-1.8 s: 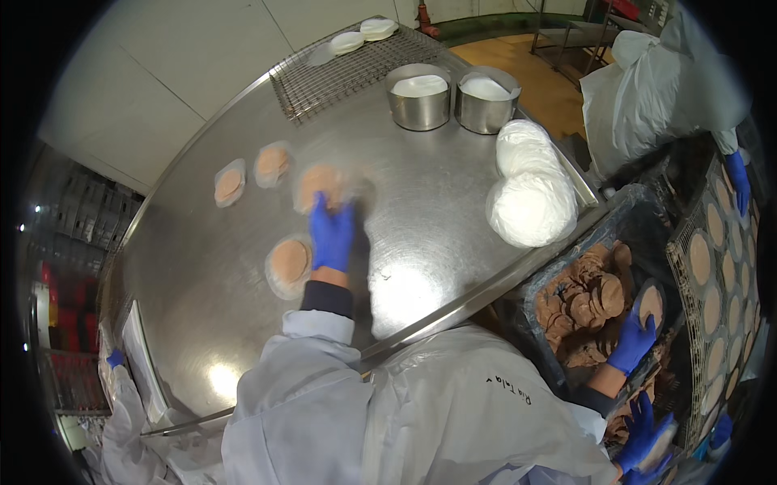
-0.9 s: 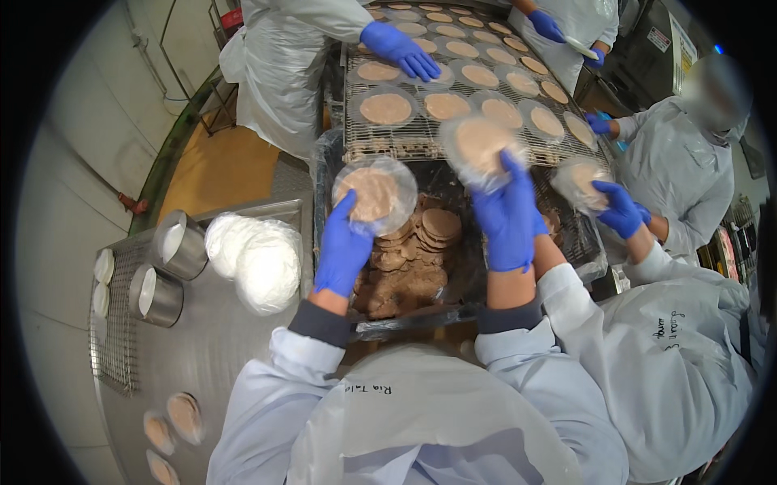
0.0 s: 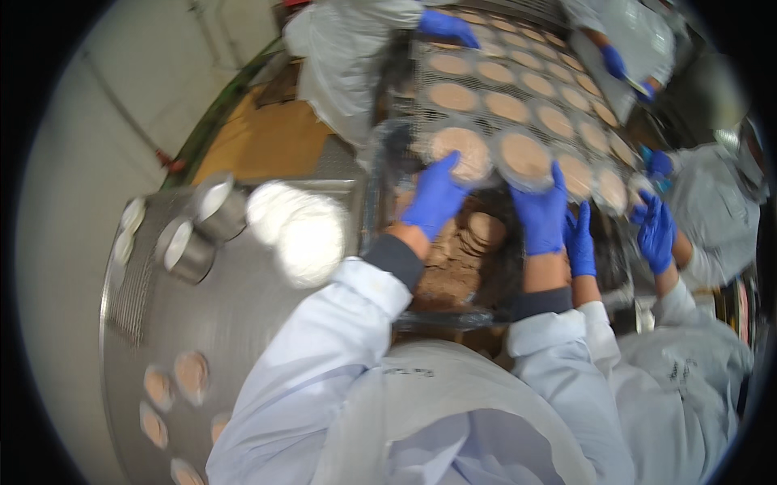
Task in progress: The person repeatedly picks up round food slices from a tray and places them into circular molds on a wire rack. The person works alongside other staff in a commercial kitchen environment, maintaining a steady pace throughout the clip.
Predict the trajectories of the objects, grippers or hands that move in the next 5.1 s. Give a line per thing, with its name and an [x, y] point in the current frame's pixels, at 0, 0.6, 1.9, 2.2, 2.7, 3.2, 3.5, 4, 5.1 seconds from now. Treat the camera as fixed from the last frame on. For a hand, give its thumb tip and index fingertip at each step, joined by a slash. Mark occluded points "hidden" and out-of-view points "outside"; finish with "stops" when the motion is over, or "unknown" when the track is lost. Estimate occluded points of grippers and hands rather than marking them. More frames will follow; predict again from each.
round patty on plastic sheet: [524, 155] [288, 239] [223, 433] [223, 433] [223, 433] [223, 433] [223, 433] [223, 433] hidden
round patty on plastic sheet: hidden hidden [408, 221] [485, 200] [570, 170] [454, 199] [456, 171] [208, 277] [179, 356]
clear round plastic sheet: hidden hidden [313, 256] [331, 214] [468, 193] hidden hidden hidden hidden
round patty on plastic sheet: hidden hidden [455, 135] [455, 135] [485, 183] hidden hidden hidden hidden
round patty on plastic sheet: hidden hidden hidden hidden hidden [528, 144] [520, 157] [525, 199] [573, 135]
round patty on plastic sheet: hidden hidden hidden hidden hidden hidden hidden [479, 113] [424, 196]
left hand: [457, 154]/[464, 152] [284, 248]/[286, 237] [319, 263]/[318, 254] [325, 206]/[331, 197] [426, 164]/[467, 168] [428, 190]/[441, 188] [442, 148]/[452, 147] [222, 283]/[215, 277] [407, 191]/[419, 181]
right hand: [554, 167]/[534, 155] [427, 175]/[419, 162] [457, 205]/[414, 205] [523, 196]/[489, 185] [585, 179]/[569, 166] [522, 182]/[513, 173] [542, 173]/[525, 168] [548, 208]/[538, 201] [596, 162]/[586, 144]

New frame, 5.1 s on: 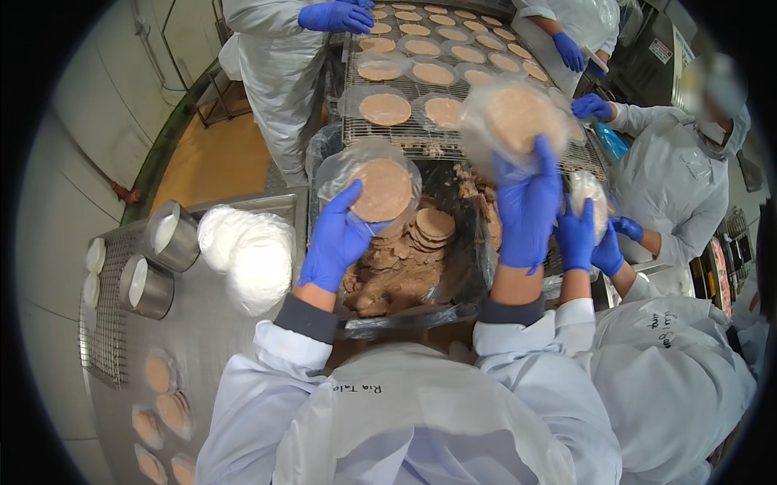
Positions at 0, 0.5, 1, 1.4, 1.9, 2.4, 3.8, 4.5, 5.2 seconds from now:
round patty on plastic sheet: [522, 118] [464, 132] [469, 161] [335, 215] [187, 399] stops
round patty on plastic sheet: [379, 189] [345, 209] [382, 184] hidden hidden hidden hidden hidden hidden
stack of patties on plastic sheets: hidden hidden hidden hidden hidden [409, 201] [388, 189] [387, 180] [186, 396]
round patty on plastic sheet: hidden hidden hidden hidden hidden hidden [454, 123] [459, 160] [431, 186]
left hand: [357, 186]/[370, 175] [316, 188]/[344, 187] [370, 178]/[376, 171] [308, 231]/[313, 215] [292, 219]/[306, 212] [396, 204]/[379, 183] [363, 173]/[383, 167] [381, 180]/[384, 171] [152, 362]/[144, 357]
right hand: [546, 142]/[536, 125] [472, 186]/[463, 179] [487, 164]/[478, 153] [330, 219]/[328, 200] [452, 152]/[423, 155] [457, 195]/[421, 184] [408, 184]/[422, 162] [473, 169]/[455, 160] [451, 183]/[439, 181]

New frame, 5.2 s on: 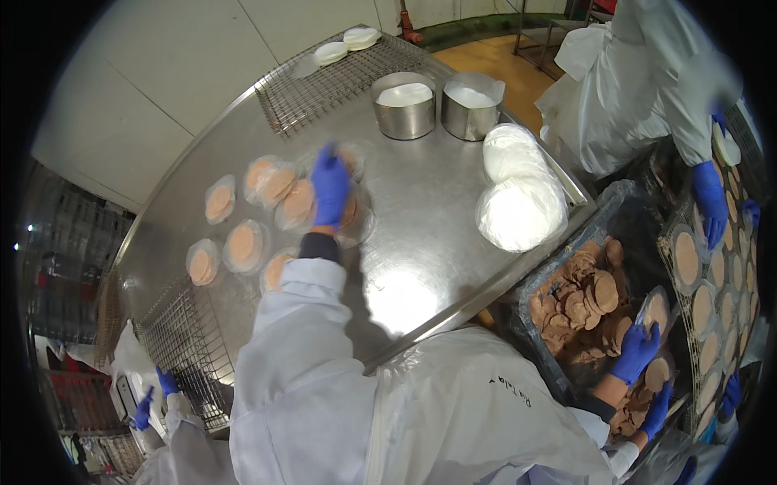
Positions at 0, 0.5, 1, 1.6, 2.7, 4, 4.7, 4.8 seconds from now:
round patty on plastic sheet: [653, 313] [681, 313] [718, 310] [683, 317] [335, 212] hidden hidden hidden
round patty on plastic sheet: [686, 257] [636, 246] [591, 234] [636, 248] hidden hidden hidden hidden
stack of patties on plastic sheets: hidden hidden hidden hidden hidden [649, 245] [671, 230] [673, 237]
clear round plastic sheet: hidden hidden hidden hidden hidden hidden [486, 203] [540, 193]
left hand: [336, 160]/[332, 149] [648, 266]/[649, 256] [604, 231]/[610, 232] [648, 258]/[651, 252] [532, 176]/[540, 177] [636, 257]/[639, 250] [487, 205]/[491, 202] [543, 193]/[550, 192]
right hand: [655, 322]/[650, 309] [674, 322]/[674, 306] [708, 317]/[709, 311] [683, 324]/[678, 304] [695, 306]/[679, 284] [680, 327]/[671, 294] [642, 232]/[671, 228] [628, 278]/[640, 259]

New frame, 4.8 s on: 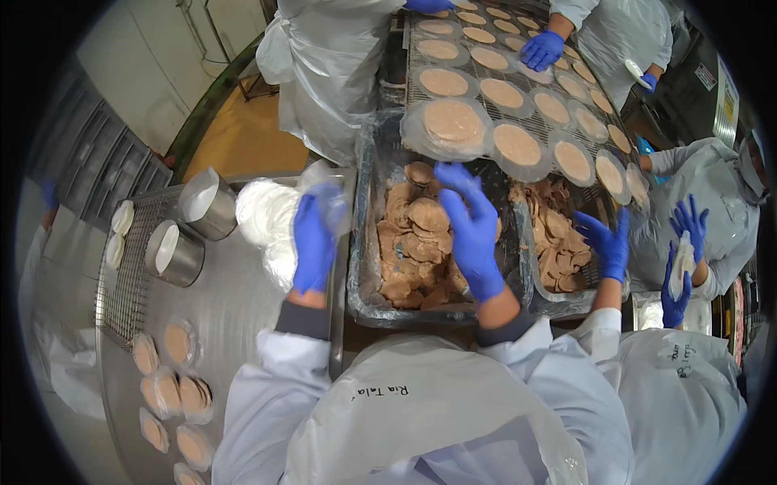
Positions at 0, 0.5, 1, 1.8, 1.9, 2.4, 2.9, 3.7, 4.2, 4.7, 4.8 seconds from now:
stack of patties on plastic sheets: [453, 124] [435, 162] [198, 341] [198, 341] [198, 341] [198, 341] [198, 341] hidden hidden hidden hidden
clear round plastic sheet: [323, 200] [433, 176] hidden hidden hidden hidden hidden hidden hidden hidden hidden
round patty on plastic sheet: [517, 144] [511, 139] [466, 175] [593, 92] [528, 89] [508, 134] [532, 135] [211, 340] stops
round patty on plastic sheet: hidden hidden [450, 114] [389, 156] [370, 166] [405, 170] [390, 173] hidden hidden hidden hidden
round patty on plastic sheet: hidden hidden hidden hidden hidden hidden [438, 93] [439, 134] [436, 88] [442, 120] [442, 120]
round patty on plastic sheet: hidden hidden hidden hidden hidden hidden hidden [507, 142] [506, 99] [507, 138] [512, 147]
left hand: [324, 198]/[331, 191] [417, 165]/[427, 156] [241, 277]/[244, 263] [373, 155]/[386, 145] [351, 165]/[364, 156] [382, 147]/[407, 147] [364, 161]/[385, 156] [404, 157]/[411, 155] [416, 83]/[394, 72] [433, 153]/[441, 151] [436, 150]/[443, 148]
right hand: [436, 202]/[443, 170] [525, 151]/[513, 138] [481, 176]/[470, 168] [601, 110]/[592, 96] [551, 111]/[544, 104] [545, 174]/[519, 169] [529, 136]/[512, 118] [519, 151]/[499, 148] [528, 120]/[517, 114] [533, 161]/[504, 153] [535, 166]/[505, 158]

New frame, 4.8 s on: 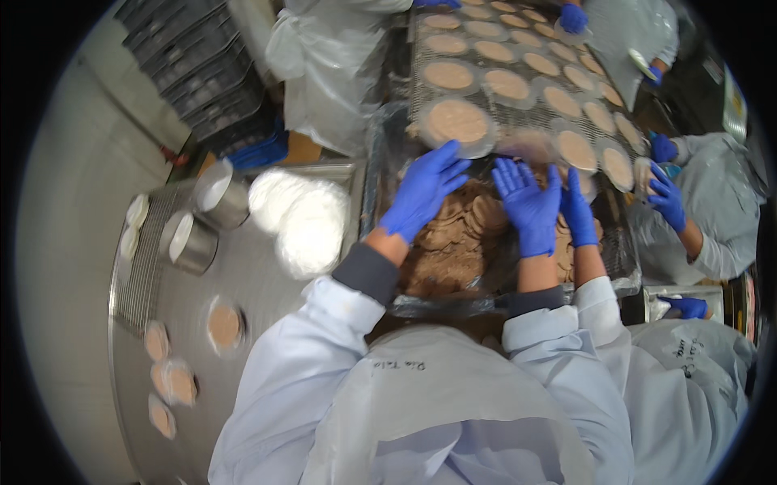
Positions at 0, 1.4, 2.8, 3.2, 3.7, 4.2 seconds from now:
round patty on plastic sheet: hidden [460, 155] [395, 150] [381, 172] [441, 146] hidden
round patty on plastic sheet: hidden [523, 155] [526, 140] [519, 121] [515, 149] [370, 187]
left hand: [451, 149]/[458, 147] [429, 146]/[447, 136] [376, 152]/[392, 140] [352, 162]/[379, 156] [431, 153]/[434, 145] [358, 188]/[361, 176]
right hand: [550, 168]/[520, 159] [539, 168]/[529, 157] [542, 147]/[531, 127] [480, 152]/[478, 139] [536, 155]/[526, 143] [405, 170]/[411, 148]

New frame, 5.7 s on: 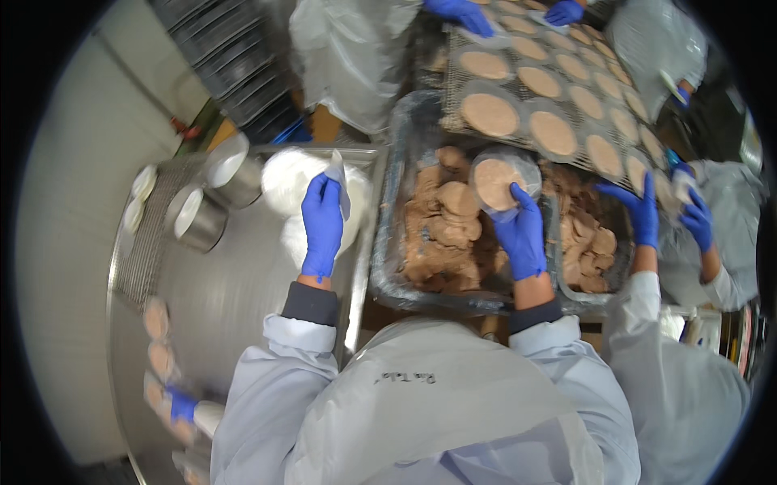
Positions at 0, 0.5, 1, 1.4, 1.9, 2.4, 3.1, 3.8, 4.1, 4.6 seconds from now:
clear round plastic sheet: [336, 184] [475, 162] hidden hidden hidden hidden hidden hidden hidden hidden
round patty on plastic sheet: [498, 183] [569, 162] [453, 176] [471, 150] [228, 276] [236, 288] [236, 288] [236, 288] hidden hidden
round patty on plastic sheet: [489, 114] [475, 154] hidden hidden hidden hidden hidden hidden hidden hidden
round patty on plastic sheet: hidden hidden [567, 128] [567, 128] [512, 186] [483, 181] [646, 100] [570, 142] [521, 139] [204, 304]
round patty on plastic sheet: hidden hidden hidden hidden [435, 110] [435, 110] [493, 163] [489, 131] [457, 157] hidden
left hand: [336, 181]/[341, 173] [428, 138]/[467, 138] [442, 168]/[450, 163] [468, 129]/[480, 129] [236, 289]/[221, 275] [301, 198]/[309, 189] [452, 152]/[469, 150] [466, 136]/[472, 132] [424, 146]/[453, 143] [238, 276]/[240, 265]
right hand: [518, 183]/[503, 175] [587, 169]/[575, 152] [523, 160]/[517, 149] [566, 159]/[549, 152] [547, 190]/[541, 178] [537, 176]/[527, 166] [616, 119]/[612, 106] [571, 157]/[553, 145] [520, 144]/[518, 133] [535, 147]/[525, 146]

